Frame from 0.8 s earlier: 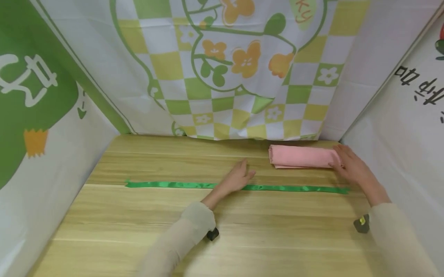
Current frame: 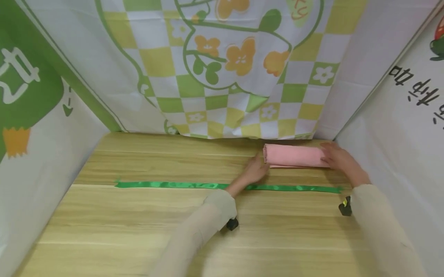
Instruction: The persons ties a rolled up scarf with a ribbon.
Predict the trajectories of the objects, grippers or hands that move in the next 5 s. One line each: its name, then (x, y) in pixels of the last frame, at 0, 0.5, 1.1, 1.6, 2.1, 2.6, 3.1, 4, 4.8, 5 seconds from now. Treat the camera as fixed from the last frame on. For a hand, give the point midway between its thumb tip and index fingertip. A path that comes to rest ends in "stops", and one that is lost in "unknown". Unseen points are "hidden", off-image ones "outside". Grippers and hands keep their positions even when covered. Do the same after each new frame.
rolled pink scarf: (296, 156) (295, 156) (294, 158) (294, 162) (295, 162) (296, 159) (295, 155) (288, 147) (281, 140) (277, 138)
left hand: (259, 160) (262, 156) (263, 158) (265, 164) (266, 164) (265, 161) (263, 154) (255, 137) (251, 120) (249, 117)
right hand: (312, 151) (307, 152) (306, 156) (307, 162) (308, 164) (310, 161) (308, 159) (297, 160) (284, 158) (280, 159)

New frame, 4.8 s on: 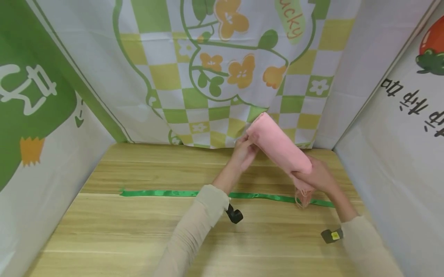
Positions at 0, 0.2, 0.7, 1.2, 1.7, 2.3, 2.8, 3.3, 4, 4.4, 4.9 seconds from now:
rolled pink scarf: (280, 147) (277, 145) (265, 147) (258, 152) (253, 155) (245, 161) (240, 165) (236, 171) (233, 180) (233, 186) (233, 190)
left hand: (252, 129) (250, 125) (247, 122) (243, 123) (240, 124) (235, 128) (231, 130) (227, 137) (227, 148) (226, 154) (228, 160)
right hand: (285, 165) (281, 166) (267, 171) (256, 173) (250, 178) (240, 183) (235, 186) (231, 190) (226, 198) (225, 203) (225, 205)

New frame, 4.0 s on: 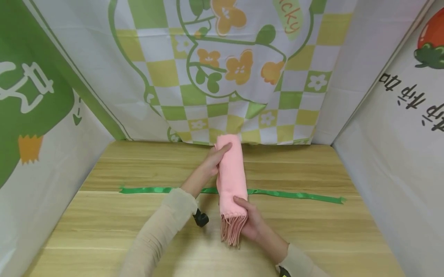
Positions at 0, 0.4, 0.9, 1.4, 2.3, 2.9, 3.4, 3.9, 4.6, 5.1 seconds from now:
rolled pink scarf: (232, 176) (231, 183) (232, 186) (232, 189) (232, 191) (231, 191) stops
left hand: (226, 145) (225, 151) (227, 156) (228, 160) (227, 164) (224, 163) (223, 165) (220, 167) (214, 169) (204, 187)
right hand: (225, 195) (224, 200) (224, 201) (223, 203) (222, 205) (223, 209) (226, 210) (226, 215) (243, 220) (255, 191)

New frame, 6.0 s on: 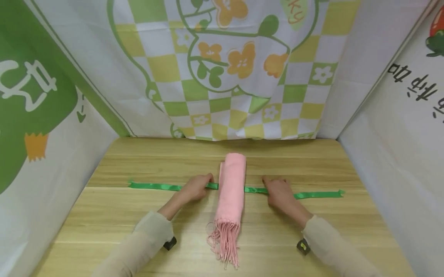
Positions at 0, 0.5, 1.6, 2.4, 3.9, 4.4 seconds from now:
green satin ribbon: (247, 189) (247, 189) (247, 189) (247, 188) (243, 177) (246, 176)
left hand: (203, 185) (199, 182) (203, 186) (209, 175) (216, 172) (217, 168)
right hand: (261, 186) (266, 182) (255, 189) (247, 178) (239, 166) (240, 167)

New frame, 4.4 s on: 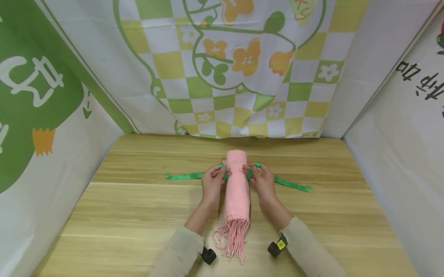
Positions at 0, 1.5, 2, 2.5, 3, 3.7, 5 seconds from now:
green satin ribbon: (249, 174) (240, 164) (240, 162) (239, 160) (240, 161) (239, 161) (237, 163)
left hand: (220, 166) (233, 165) (236, 167) (236, 166) (236, 166) (235, 165) (230, 163)
right hand: (243, 165) (235, 161) (234, 160) (233, 159) (239, 162) (234, 168) (233, 164)

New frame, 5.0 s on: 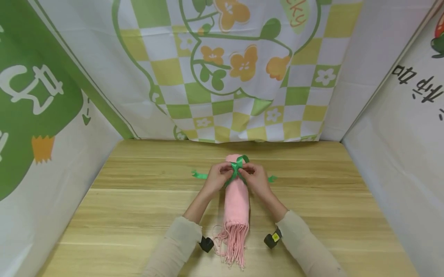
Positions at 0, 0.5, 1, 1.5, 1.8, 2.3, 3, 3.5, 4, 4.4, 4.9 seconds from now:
green satin ribbon: (237, 167) (237, 167) (236, 167) (237, 166) (238, 166) (238, 169) (237, 174) (239, 177) (238, 175) (238, 180) (237, 180)
left hand: (229, 168) (230, 167) (230, 167) (230, 168) (230, 167) (229, 164) (232, 167) (229, 168) (215, 162) (196, 162) (178, 166)
right hand: (232, 168) (234, 169) (231, 167) (231, 169) (233, 168) (235, 165) (237, 163) (238, 162) (252, 157) (265, 158) (283, 164)

